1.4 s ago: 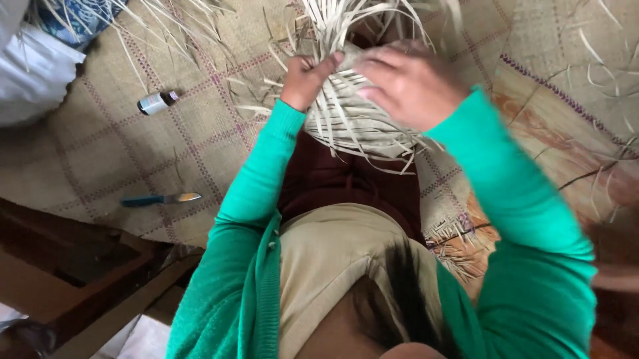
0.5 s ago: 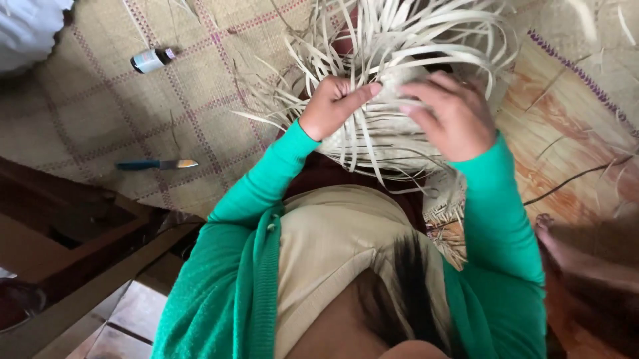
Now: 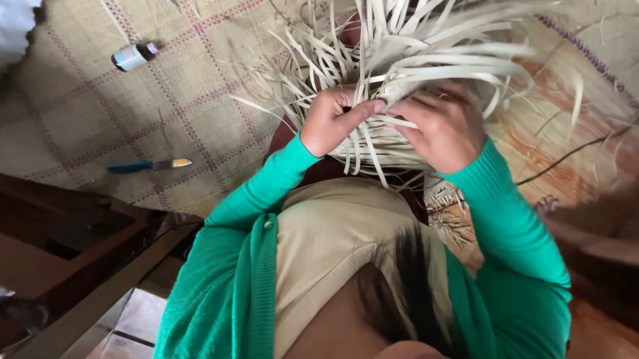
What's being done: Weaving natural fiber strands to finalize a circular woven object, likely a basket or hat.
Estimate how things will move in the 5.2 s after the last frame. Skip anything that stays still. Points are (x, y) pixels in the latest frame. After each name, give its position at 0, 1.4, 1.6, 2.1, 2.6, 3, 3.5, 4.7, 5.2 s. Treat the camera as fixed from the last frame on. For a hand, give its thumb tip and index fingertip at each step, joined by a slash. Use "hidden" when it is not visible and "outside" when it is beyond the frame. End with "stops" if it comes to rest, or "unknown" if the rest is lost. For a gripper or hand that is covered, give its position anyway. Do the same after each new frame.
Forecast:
unfinished woven straw basket with loose strands: (397, 105) (404, 97) (410, 95) (412, 117) (362, 104) (368, 86) (393, 88) (400, 93) (396, 94)
left hand: (382, 103)/(371, 121) (383, 105)/(385, 104) (381, 108)/(381, 108) (378, 116)/(379, 115) (329, 84)/(323, 97) (358, 82)/(347, 90) (386, 70)/(354, 87) (365, 76)/(349, 81) (367, 76)/(350, 85)
right hand: (392, 122)/(394, 114) (382, 94)/(381, 90) (381, 85)/(380, 80) outside (383, 116)/(429, 44) (394, 113)/(437, 69) (455, 129)/(468, 92) outside outside

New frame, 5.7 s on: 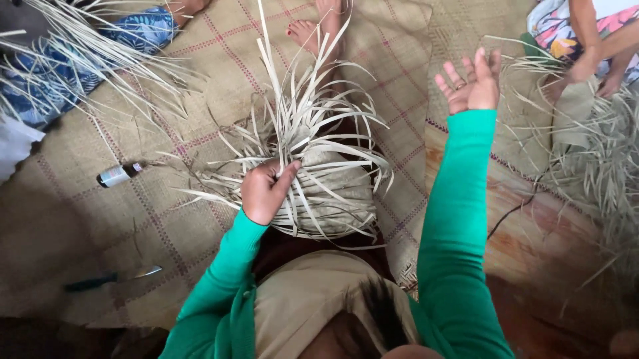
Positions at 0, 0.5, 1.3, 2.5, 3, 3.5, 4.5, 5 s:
unfinished woven straw basket with loose strands: (321, 179) (317, 178) (310, 183) (312, 176) (300, 161) (298, 162) (334, 179) (335, 169)
left hand: (296, 169)/(289, 176) (294, 162)/(282, 182) (295, 162)/(279, 184) (289, 160)/(283, 166) (288, 161)/(281, 171) (285, 163)/(280, 180) (305, 173)/(304, 170) (372, 187)/(363, 195)
right hand: (482, 53)/(494, 45) (472, 64)/(483, 62) (363, 173)/(362, 151) (421, 211)/(413, 194) (227, 283)/(180, 233) (246, 260)/(214, 224) (509, 133)/(573, 104) (330, 219)/(374, 183)

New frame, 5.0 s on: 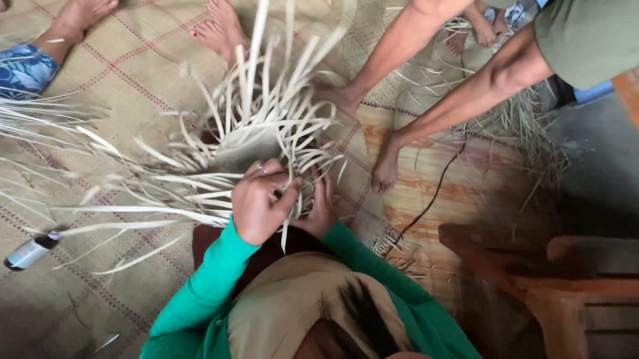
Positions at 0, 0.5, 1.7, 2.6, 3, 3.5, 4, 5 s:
unfinished woven straw basket with loose strands: (262, 170) (245, 184) (238, 176) (237, 180) (240, 180) (240, 178) (246, 177) (232, 177)
left hand: (297, 180)/(292, 191) (239, 195)/(234, 205) (237, 198)/(238, 201) (238, 202)/(238, 200) (240, 202)/(238, 198) (239, 206)/(237, 198) (234, 202)/(235, 201) (237, 201)/(236, 192)
right hand: (278, 217)/(310, 169) (273, 225)/(279, 174) (269, 179)/(261, 174) (258, 198)/(254, 195) (257, 193)/(250, 193) (250, 194)/(251, 190) (271, 163)/(271, 162) (242, 188)/(234, 180)

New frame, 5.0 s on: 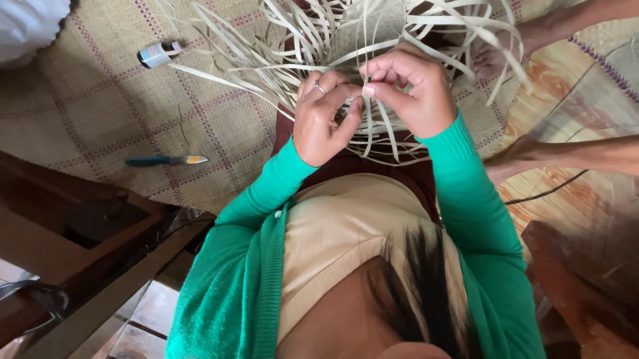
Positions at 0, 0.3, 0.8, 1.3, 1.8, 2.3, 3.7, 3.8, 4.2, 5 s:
left hand: (360, 104)/(365, 93) (361, 107)/(360, 101) (356, 105)/(358, 102) (355, 116)/(357, 103) (355, 114)/(360, 108) (354, 110)/(354, 108) (346, 109)/(349, 110) (347, 109)/(351, 109) (350, 105)/(352, 104) (350, 106)/(348, 103)
right hand: (371, 91)/(367, 77) (362, 92)/(365, 83) (380, 100)/(380, 91) (368, 113)/(368, 107) (369, 105)/(370, 100) (385, 95)/(385, 95) (361, 118)/(361, 113) (357, 119)/(355, 116) (354, 125)/(367, 116) (379, 88)/(368, 76)

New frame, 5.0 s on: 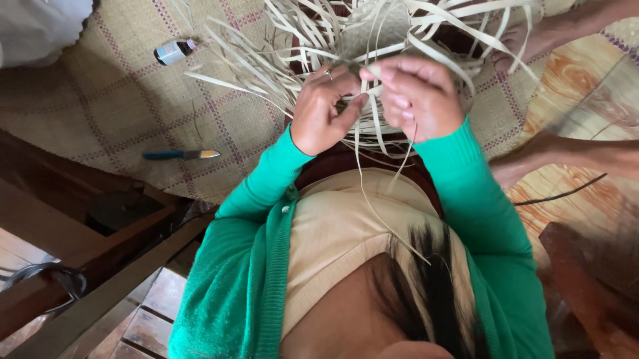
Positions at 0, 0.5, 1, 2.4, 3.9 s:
right hand: (390, 79)/(379, 67) (394, 69)/(367, 63) (374, 86)/(365, 76) (365, 74)/(363, 68) (359, 72)/(364, 71)

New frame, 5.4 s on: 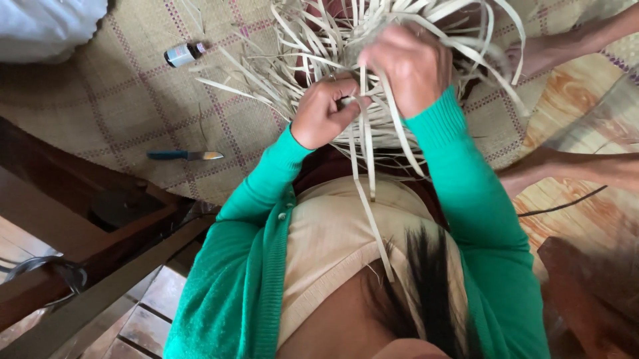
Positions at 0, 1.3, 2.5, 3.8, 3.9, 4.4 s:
left hand: (365, 103)/(356, 104) (353, 94)/(361, 99) (357, 104)/(367, 99) (365, 92)/(360, 87) (363, 92)/(362, 87) (361, 93)/(362, 93)
right hand: (367, 52)/(368, 60) (364, 108)/(366, 107) (384, 119)/(384, 105) (387, 93)/(389, 65) (389, 91)/(389, 70) (376, 79)/(382, 89)

